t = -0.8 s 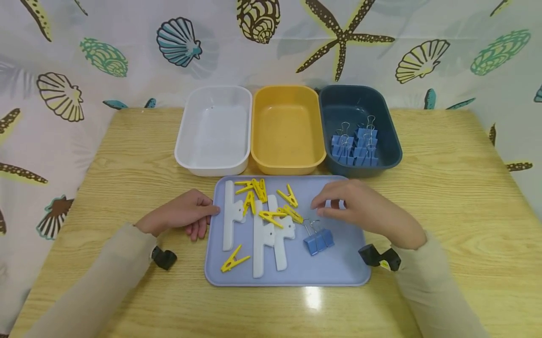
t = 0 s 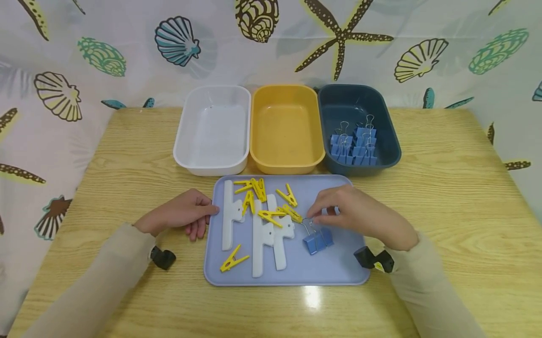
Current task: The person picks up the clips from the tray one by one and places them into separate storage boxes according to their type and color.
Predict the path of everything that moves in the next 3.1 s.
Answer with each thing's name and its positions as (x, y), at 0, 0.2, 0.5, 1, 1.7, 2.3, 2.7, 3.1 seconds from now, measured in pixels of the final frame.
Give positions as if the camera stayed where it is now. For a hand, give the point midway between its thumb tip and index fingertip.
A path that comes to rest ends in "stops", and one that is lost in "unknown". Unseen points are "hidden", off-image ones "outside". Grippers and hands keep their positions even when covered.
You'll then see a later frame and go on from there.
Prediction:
blue binder clip: (318, 241) (318, 241) (317, 241) (317, 240) (319, 225) (325, 217) (330, 212) (335, 206)
right hand: (310, 220) (309, 220) (310, 222) (312, 221) (317, 213) (326, 203) (330, 197) (334, 189)

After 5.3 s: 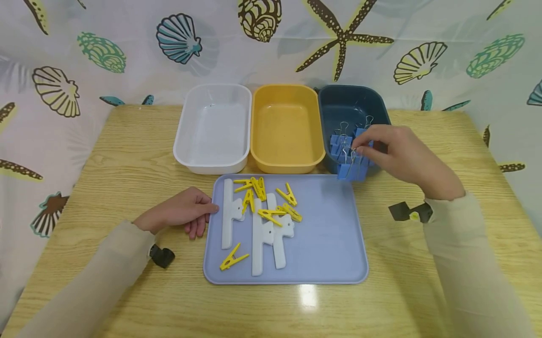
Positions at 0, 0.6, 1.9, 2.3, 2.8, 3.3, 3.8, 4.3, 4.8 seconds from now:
blue binder clip: (352, 171) (357, 161) (360, 149) (361, 143) (360, 133) (356, 117) (349, 116) (344, 126) (343, 130)
right hand: (354, 151) (359, 140) (362, 132) (364, 129) (362, 119) (360, 103) (354, 103) (348, 110) (344, 114)

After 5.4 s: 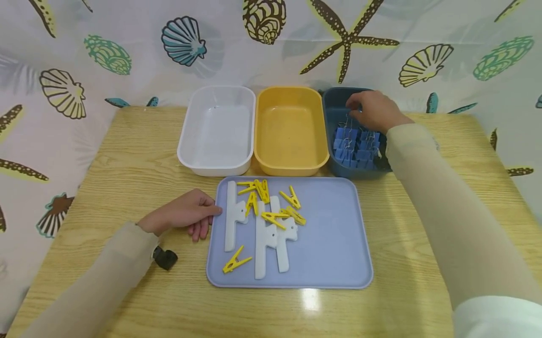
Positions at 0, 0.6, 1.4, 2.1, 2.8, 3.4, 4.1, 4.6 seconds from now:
left hand: (220, 217) (220, 218) (224, 204) (247, 206) (254, 211) (252, 212) (245, 208) (243, 204)
right hand: (346, 114) (346, 117) (366, 141) (371, 177) (360, 198) (352, 195) stops

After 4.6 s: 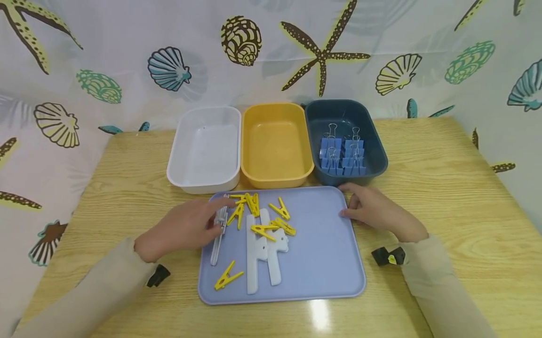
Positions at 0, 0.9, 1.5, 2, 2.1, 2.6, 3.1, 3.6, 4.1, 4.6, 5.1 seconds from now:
long white bag clip: (220, 228) (216, 227) (213, 218) (211, 204) (211, 199) (214, 175) (213, 155) (216, 153) (223, 150) (228, 154) (230, 154)
left hand: (231, 217) (227, 212) (220, 209) (219, 195) (218, 191) (219, 166) (216, 149) (217, 145) (224, 142) (227, 151) (229, 152)

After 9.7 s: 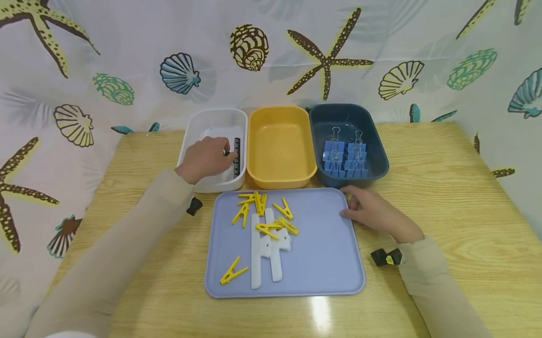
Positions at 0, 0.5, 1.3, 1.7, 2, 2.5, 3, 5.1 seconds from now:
yellow clothespin: (231, 273) (231, 273) (231, 273) (231, 273) (231, 273) (231, 273) (231, 273) (230, 258)
left hand: (236, 156) (239, 158) (246, 170) (245, 179) (241, 185) (239, 203) (243, 219) (239, 249)

